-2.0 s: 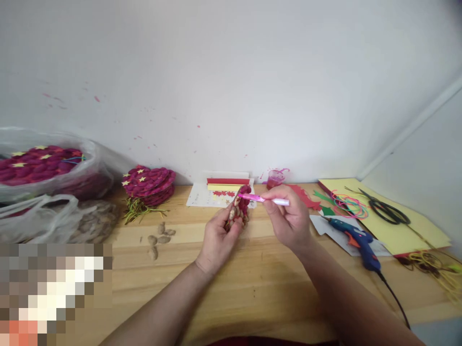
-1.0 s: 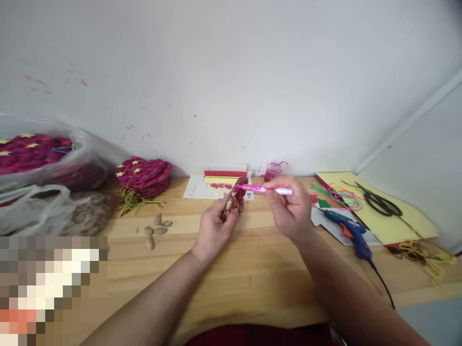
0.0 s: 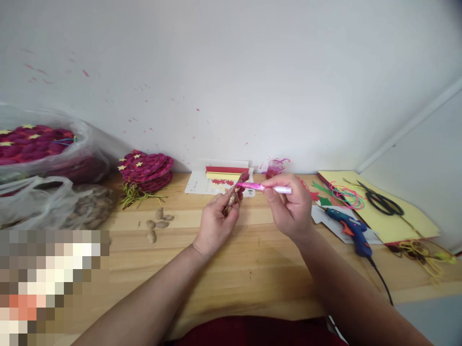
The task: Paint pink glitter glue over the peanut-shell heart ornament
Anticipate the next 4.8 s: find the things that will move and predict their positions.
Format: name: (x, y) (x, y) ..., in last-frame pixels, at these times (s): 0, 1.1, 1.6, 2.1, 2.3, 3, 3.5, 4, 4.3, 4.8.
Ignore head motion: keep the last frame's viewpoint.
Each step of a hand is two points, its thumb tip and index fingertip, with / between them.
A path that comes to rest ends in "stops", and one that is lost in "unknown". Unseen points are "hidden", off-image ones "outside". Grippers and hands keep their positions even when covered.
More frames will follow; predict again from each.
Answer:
round red peanut-shell ornament: (237, 192) (237, 195) (239, 198) (243, 200) (244, 200) (246, 202) (246, 202) (244, 201) (241, 199) (239, 198)
pink and white paintbrush: (264, 187) (258, 192) (258, 193) (255, 192) (260, 188) (258, 189) (260, 185) (258, 186) (258, 188) (256, 192)
left hand: (237, 205)/(241, 201) (239, 206)/(240, 205) (241, 202)/(240, 201) (246, 202)/(238, 202) (247, 202)/(239, 201) (248, 203)/(241, 202) (245, 202)/(236, 205) (246, 201)/(240, 201) (243, 202)/(243, 197) (243, 203)/(243, 199)
right hand: (266, 189)/(264, 187) (260, 194)/(258, 193) (257, 195)/(256, 195) (258, 193)/(256, 191) (260, 191)/(258, 190) (263, 188)/(260, 186) (262, 187)/(260, 186) (262, 188)/(260, 187) (260, 191)/(258, 189) (258, 193)/(255, 193)

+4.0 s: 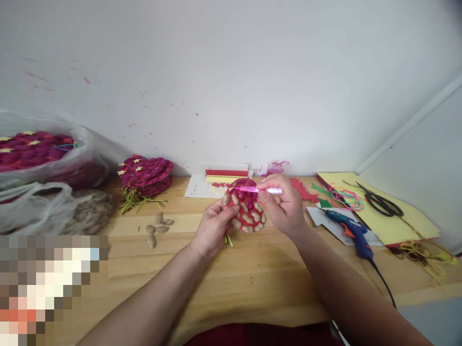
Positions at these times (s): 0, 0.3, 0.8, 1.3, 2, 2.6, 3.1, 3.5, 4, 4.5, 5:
pink and white paintbrush: (258, 189) (258, 191) (256, 196) (262, 191) (263, 188) (260, 189) (263, 187) stops
right hand: (262, 192)/(260, 191) (260, 194)/(258, 193) (258, 197)/(256, 197) (261, 194)/(260, 194) (267, 189)/(264, 188) (264, 191)/(261, 189) (268, 187)/(266, 185) stops

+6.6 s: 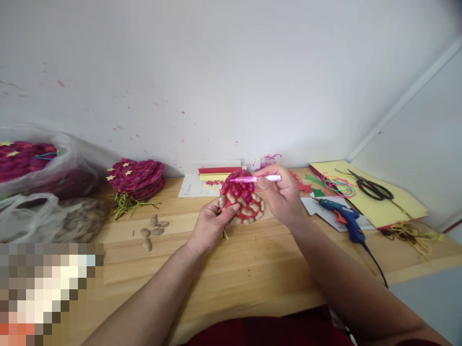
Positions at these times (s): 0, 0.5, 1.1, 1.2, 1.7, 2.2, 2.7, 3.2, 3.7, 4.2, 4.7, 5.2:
pink and white paintbrush: (256, 179) (251, 182) (255, 178) (256, 178) (250, 185) (247, 187) (245, 190) (247, 186) (245, 190) stops
left hand: (241, 205)/(236, 208) (241, 204)/(231, 213) (241, 206)/(238, 207) (241, 205)/(236, 208) (239, 202)/(227, 210) (239, 201)/(229, 207) stops
right hand: (258, 177)/(257, 177) (256, 180)/(254, 182) (260, 174)/(259, 178) (260, 174)/(260, 178) (252, 186)/(249, 185) (247, 190)/(243, 190) (245, 193)/(241, 192) (247, 189)/(243, 189) (244, 193)/(241, 192) stops

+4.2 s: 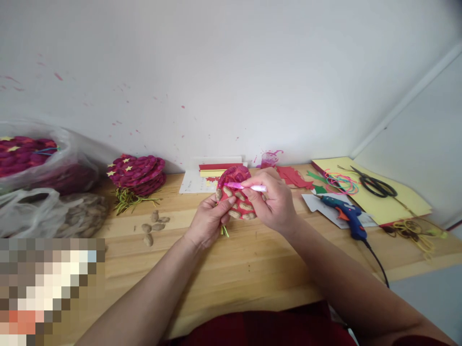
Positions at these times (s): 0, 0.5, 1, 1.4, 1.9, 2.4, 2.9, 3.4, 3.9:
pink and white paintbrush: (245, 186) (246, 187) (245, 188) (248, 183) (253, 180) (255, 179) (252, 179) (254, 180) (267, 165)
right hand: (247, 187)/(244, 189) (247, 188)/(244, 189) (247, 188)/(243, 189) (250, 185)/(247, 186) (256, 179)/(254, 178) (259, 178)/(256, 178) (254, 181)/(251, 182) (256, 181)/(253, 181) (270, 166)/(269, 165)

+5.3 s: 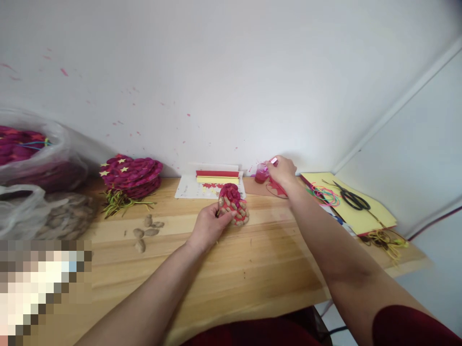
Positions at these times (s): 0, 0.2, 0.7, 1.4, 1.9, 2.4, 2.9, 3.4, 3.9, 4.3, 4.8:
pink and white paintbrush: (270, 164) (274, 163) (257, 194) (252, 198) (257, 196) (252, 203) stops
left hand: (240, 211)/(236, 210) (240, 212)/(236, 210) (239, 212)/(238, 208) (238, 215)/(237, 215) (234, 216)/(233, 218) (236, 212)/(232, 219) (236, 213)/(234, 217) (236, 212)/(234, 218) (237, 212)/(235, 218) (240, 213)/(237, 215) (242, 211)/(238, 214)
right hand: (267, 161)/(269, 164) (274, 159)/(275, 162) (258, 191)/(257, 191) (252, 195)/(251, 197) (257, 194)/(256, 196) (252, 202)/(252, 201) (256, 200)/(255, 199) (252, 202)/(251, 201) stops

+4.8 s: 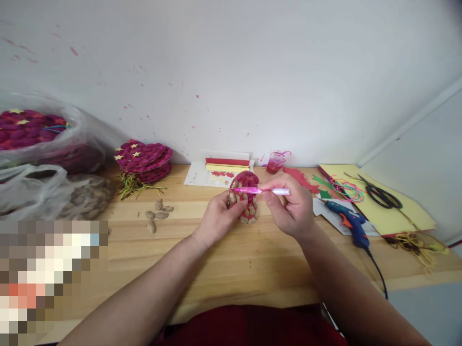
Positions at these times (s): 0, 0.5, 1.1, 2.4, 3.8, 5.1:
round red peanut-shell ornament: (244, 196) (245, 199) (247, 199) (245, 194) (240, 186) (242, 187)
pink and white paintbrush: (262, 191) (258, 192) (258, 191) (267, 185) (269, 188) (272, 187)
left hand: (251, 201)/(247, 204) (253, 201)/(249, 203) (255, 201)/(249, 202) (251, 201)/(247, 201) (241, 199)/(243, 198) (241, 199)/(244, 196)
right hand: (263, 192)/(261, 192) (261, 193)/(258, 192) (260, 193)/(258, 192) (270, 185)/(267, 184) (269, 192)/(266, 190) (274, 189)/(271, 188)

